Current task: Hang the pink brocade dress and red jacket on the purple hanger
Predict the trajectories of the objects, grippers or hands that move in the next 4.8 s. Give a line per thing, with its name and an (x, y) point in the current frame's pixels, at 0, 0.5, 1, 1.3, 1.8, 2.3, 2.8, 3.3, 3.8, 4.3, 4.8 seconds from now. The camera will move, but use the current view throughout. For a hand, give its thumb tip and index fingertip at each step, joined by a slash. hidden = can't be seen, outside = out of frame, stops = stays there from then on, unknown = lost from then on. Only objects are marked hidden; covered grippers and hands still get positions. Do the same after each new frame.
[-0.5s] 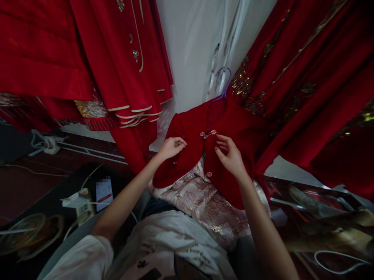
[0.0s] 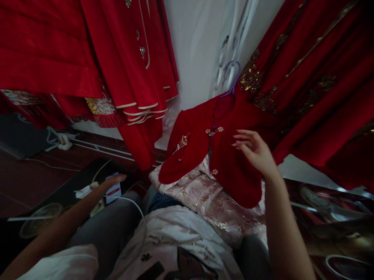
red jacket with flower clasps: (215, 143) (215, 143) (225, 141) (222, 142) (222, 146) (223, 147) (221, 146) (222, 145) (223, 145) (222, 140) (222, 139)
right hand: (238, 143)/(239, 132) (237, 143)/(236, 133) (230, 145)/(229, 136) (227, 141)/(227, 133) (223, 134)/(224, 127) (217, 134)/(223, 126) (223, 129)/(224, 125) (226, 129)/(223, 124) (223, 130)/(223, 123) (222, 150)/(227, 141) (216, 154)/(219, 149)

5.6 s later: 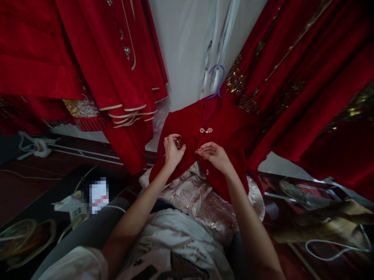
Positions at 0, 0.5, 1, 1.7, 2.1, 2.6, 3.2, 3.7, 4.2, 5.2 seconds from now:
left hand: (184, 146)/(181, 138) (183, 143)/(181, 140) (185, 142)/(184, 140) (175, 152)/(175, 147) (182, 170)/(178, 163) (184, 171)/(184, 167) (182, 170)/(183, 167) (184, 169)/(183, 164) (184, 168)/(184, 165) (181, 165)/(181, 163)
right hand: (198, 152)/(202, 149) (203, 147)/(206, 143) (188, 140)/(188, 138) (203, 149)/(202, 148) (197, 164)/(199, 158) (198, 166)/(198, 163) (192, 170)/(193, 163) (190, 166)/(187, 162) (188, 164)/(187, 160) (199, 158)/(197, 155)

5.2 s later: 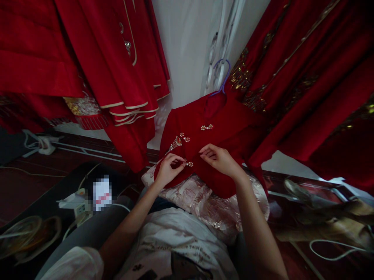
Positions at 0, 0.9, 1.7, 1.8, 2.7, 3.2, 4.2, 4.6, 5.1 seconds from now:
left hand: (184, 164)/(184, 162) (189, 159)/(188, 157) (192, 135)/(193, 137) (197, 132)/(200, 131) (211, 130)/(212, 130) (211, 129)/(211, 127) (210, 126)/(210, 126) (211, 127)/(212, 123) (211, 129)/(210, 127)
right hand: (202, 157)/(200, 154) (206, 159)/(204, 156) (220, 154)/(218, 151) (220, 154)/(218, 151) (222, 155)/(219, 152) (222, 155)/(219, 152) (222, 155)/(219, 152) (225, 141)/(223, 138) (227, 145)/(225, 142)

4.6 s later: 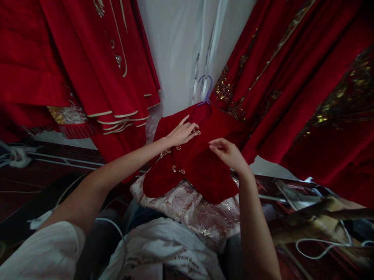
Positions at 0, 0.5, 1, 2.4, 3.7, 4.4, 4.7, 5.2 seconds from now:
red jacket with flower clasps: (197, 150) (197, 151) (197, 150) (149, 155) (155, 158) stops
pink brocade dress: (191, 207) (191, 207) (191, 207) (191, 207) (199, 189) stops
right hand: (210, 147)/(209, 144) (212, 151)/(210, 149) (214, 142)/(213, 139) (249, 121)/(249, 135) (244, 141)/(244, 142) (262, 145)/(264, 148) (267, 146)/(267, 148) (238, 121)/(237, 119)

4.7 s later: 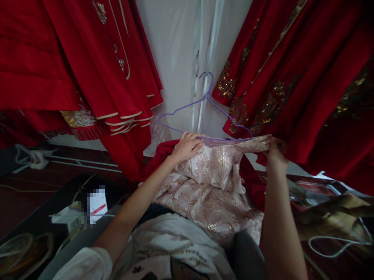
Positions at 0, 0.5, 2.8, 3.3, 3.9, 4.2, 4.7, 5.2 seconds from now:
red jacket with flower clasps: (160, 156) (160, 156) (155, 166) (154, 165) (153, 158) (147, 143) (169, 142) (189, 122)
left hand: (203, 145)/(203, 148) (210, 143)/(211, 146) (175, 148)/(175, 147) (166, 144)/(166, 145) (163, 142)/(165, 142) (160, 107)/(162, 108) (202, 109)/(199, 110) (185, 133)/(183, 132)
right hand: (273, 141)/(273, 142) (242, 116)/(241, 114) (236, 120)/(238, 122) (236, 120)/(239, 121) (236, 119)/(239, 121) (239, 117)/(241, 119) (236, 120)/(238, 121) (231, 115)/(232, 125)

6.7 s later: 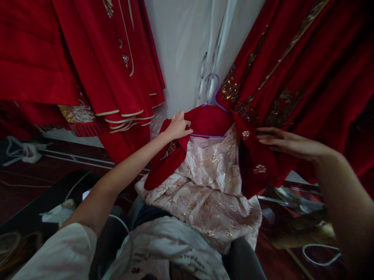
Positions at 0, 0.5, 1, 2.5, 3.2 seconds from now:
red jacket with flower clasps: (207, 123) (206, 122) (207, 123) (205, 150) (206, 151)
left hand: (191, 130)/(188, 129) (192, 131)/(188, 130) (192, 130)/(190, 130) (204, 141)/(206, 138) (207, 139)/(206, 140)
right hand: (261, 141)/(256, 131) (228, 131)/(231, 118) (253, 132)/(254, 123) (210, 137)/(212, 135) (209, 138)/(210, 131)

